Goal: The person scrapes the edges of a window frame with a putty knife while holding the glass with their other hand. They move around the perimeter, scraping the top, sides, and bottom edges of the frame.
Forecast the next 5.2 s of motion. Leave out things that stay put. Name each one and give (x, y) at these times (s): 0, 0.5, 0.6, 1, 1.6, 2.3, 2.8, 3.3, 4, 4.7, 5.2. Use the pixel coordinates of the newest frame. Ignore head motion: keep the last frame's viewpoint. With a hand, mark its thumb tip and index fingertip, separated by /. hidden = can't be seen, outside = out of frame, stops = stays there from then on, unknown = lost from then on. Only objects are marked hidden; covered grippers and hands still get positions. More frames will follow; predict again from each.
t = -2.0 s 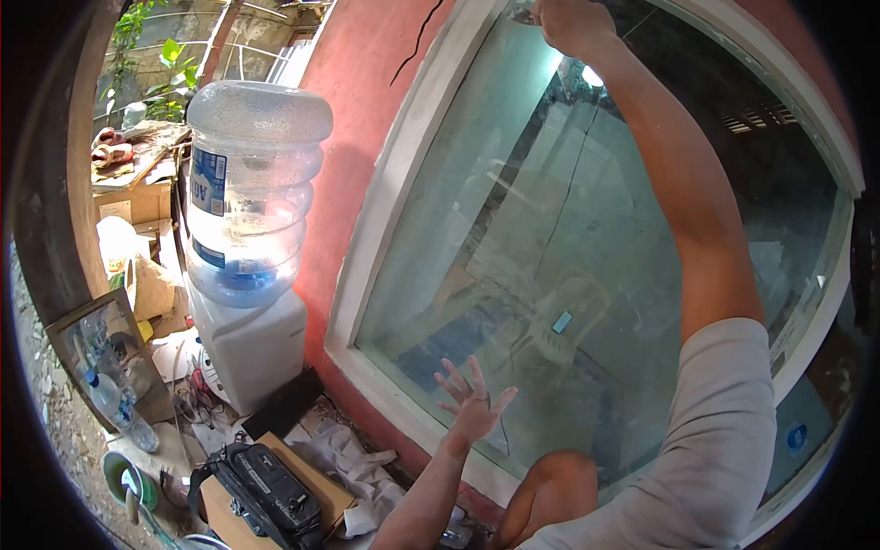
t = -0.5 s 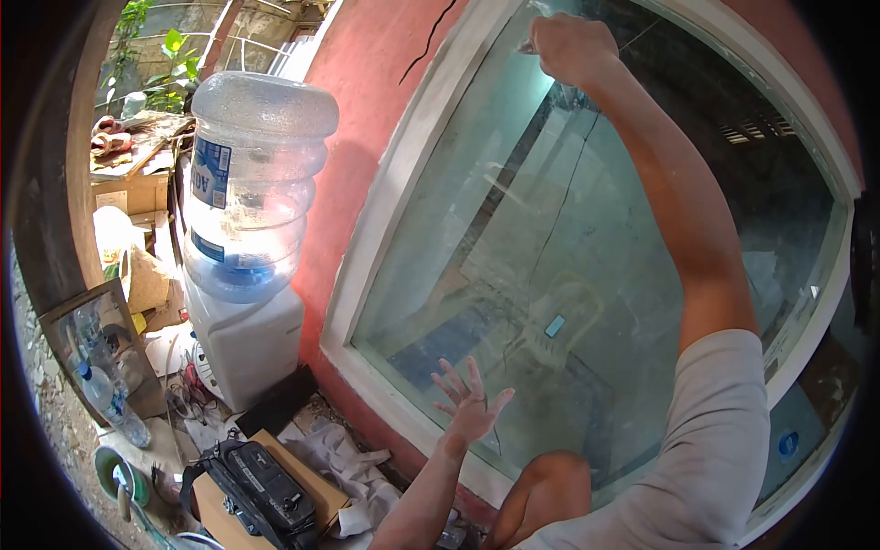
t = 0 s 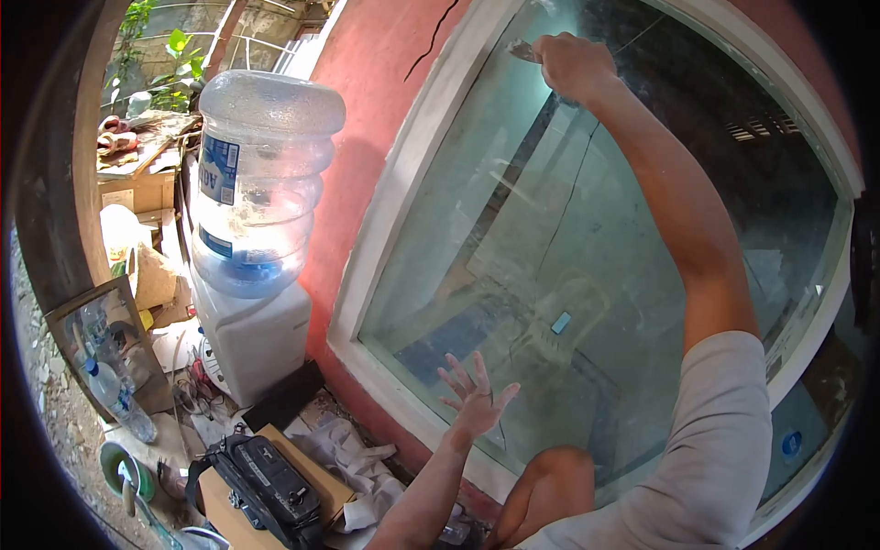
putty knife: (532, 54) (514, 269) (534, 280) (590, 314) (638, 240) (543, 71) (532, 13) (533, 8) (539, 7) (526, 6) (537, 15)
left hand: (519, 390)/(470, 354) (517, 390)/(471, 355) (514, 385)/(470, 349) (548, 176)/(503, 133) (530, 190)/(517, 201) (585, 91)/(537, 71) (555, 20)/(525, 16) (556, 18)/(527, 9) (550, 9)/(529, 9) (540, 5)/(521, 9) (545, 9)/(523, 14)
right hand: (548, 58)/(543, 54) (533, 286)/(533, 262) (553, 306)/(555, 284) (599, 323)/(598, 306) (659, 255)/(646, 251) (740, 72)/(719, 48) unknown

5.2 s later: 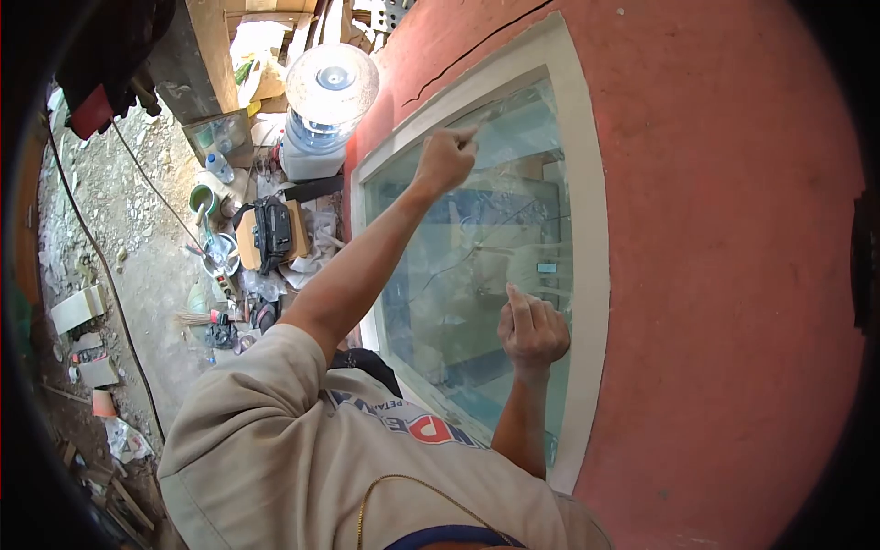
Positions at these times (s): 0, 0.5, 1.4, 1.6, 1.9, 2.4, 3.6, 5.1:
putty knife: (469, 137) (486, 135) (481, 118) (477, 126) (478, 122) (462, 100) (405, 145) (438, 117)
left hand: (474, 139)/(474, 124) (487, 153)/(487, 129) (483, 135)/(484, 120) (483, 135)/(482, 119) (481, 137)/(480, 120) (451, 105)/(454, 101) (390, 154)/(400, 144) (424, 128)/(435, 117)

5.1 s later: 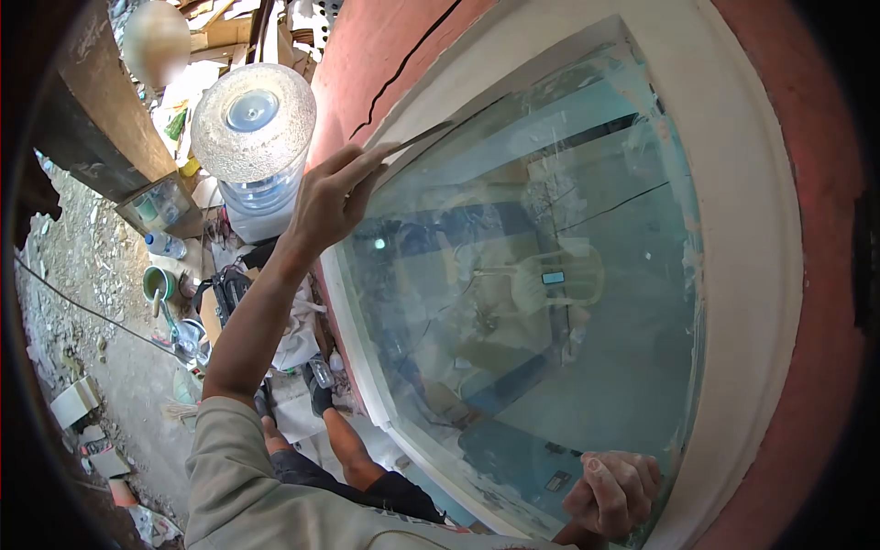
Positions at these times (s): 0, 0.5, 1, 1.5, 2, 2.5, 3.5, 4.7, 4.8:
putty knife: (404, 144) (363, 191) (306, 248) (323, 238) (335, 222) (460, 112) (511, 183) (493, 172) (482, 144)
left hand: (385, 168)/(399, 146) (350, 207)/(360, 189) (307, 252)/(313, 254) (320, 233)/(324, 235) (335, 216)/(337, 217) (453, 90)/(472, 113) (503, 220)/(522, 164) (495, 193)/(508, 142) (488, 177)/(501, 130)
right hand: (599, 469)/(592, 465) (571, 461)/(566, 455) (554, 439)/(551, 430) (560, 427)/(557, 415) (587, 460)/(590, 446) (583, 463)/(585, 457) (560, 489)/(564, 490) (568, 483)/(569, 486) (563, 479)/(563, 483)

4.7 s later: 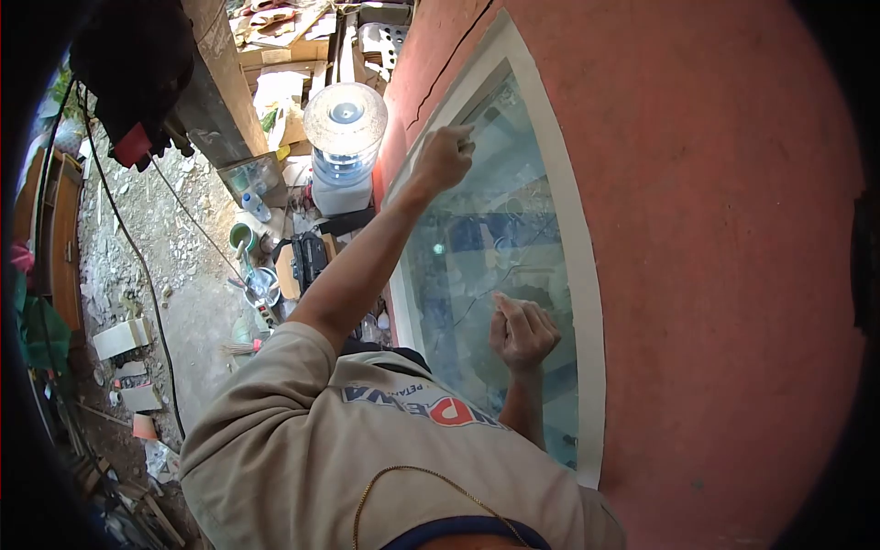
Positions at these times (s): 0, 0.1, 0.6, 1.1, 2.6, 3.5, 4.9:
putty knife: (466, 133) (462, 122) (473, 138) (475, 107) (487, 118) (485, 95) (481, 102)
left hand: (466, 141)/(474, 120) (464, 136)/(472, 116) (473, 145)/(480, 126) (474, 121)/(480, 106) (486, 133)/(492, 104) (478, 116)/(489, 105) (475, 119)/(488, 104)
right hand: (505, 303)/(500, 292) (500, 294)/(494, 284) (476, 237)/(470, 226) (464, 242)/(459, 231) (458, 248)/(451, 237) (457, 249)/(449, 239) (452, 252)/(447, 240)

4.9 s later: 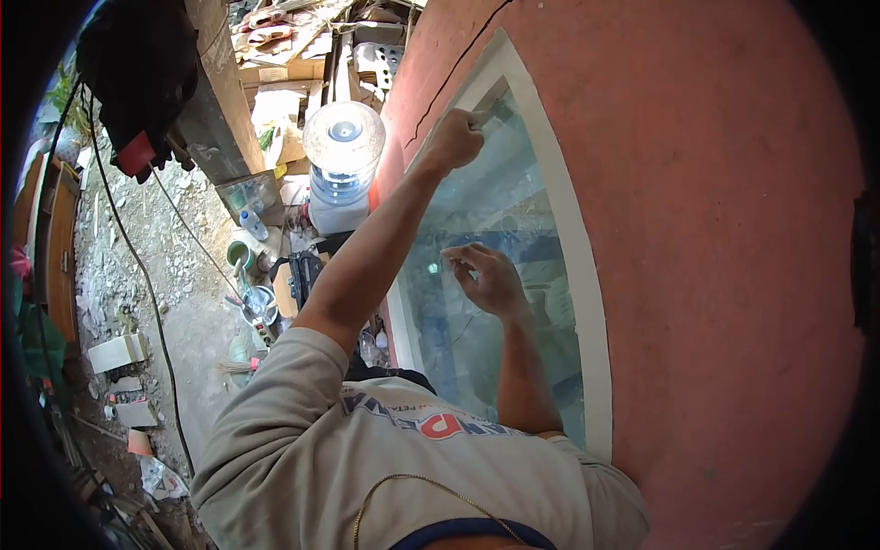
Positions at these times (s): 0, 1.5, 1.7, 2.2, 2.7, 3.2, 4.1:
putty knife: (480, 120) (492, 123) (488, 113) (497, 120) (492, 105) (477, 156) (418, 314)
left hand: (474, 136)/(486, 121) (481, 137)/(498, 117) (477, 130)/(495, 109) (485, 140)/(504, 119) (480, 125)/(497, 109) (462, 166)/(468, 166) (294, 251)/(300, 242)
right hand: (454, 266)/(449, 255) (449, 267)/(442, 258) (448, 266)/(442, 256) (450, 266)/(444, 256) (449, 265)/(443, 255) (452, 249)/(446, 236) (412, 314)/(397, 325)

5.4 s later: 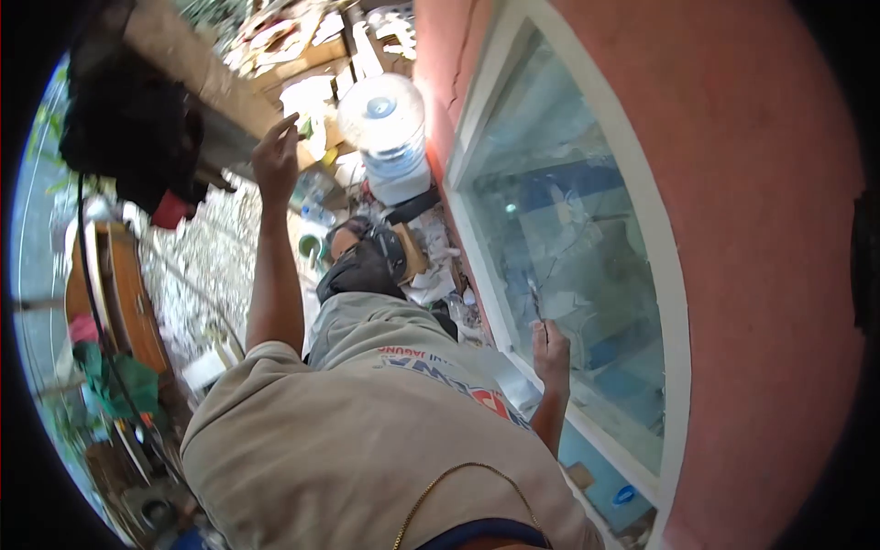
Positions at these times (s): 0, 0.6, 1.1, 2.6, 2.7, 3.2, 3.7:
putty knife: (538, 307) (517, 135) (516, 80) (533, 53) (540, 45) (542, 46) (520, 107)
left hand: (293, 130)/(297, 116) outside outside outside unknown
right hand: (537, 322)/(535, 326) (511, 136)/(506, 135) (521, 70)/(505, 74) (530, 47)/(520, 55) (534, 45)/(525, 53) (533, 47)/(525, 55) (504, 107)/(506, 102)

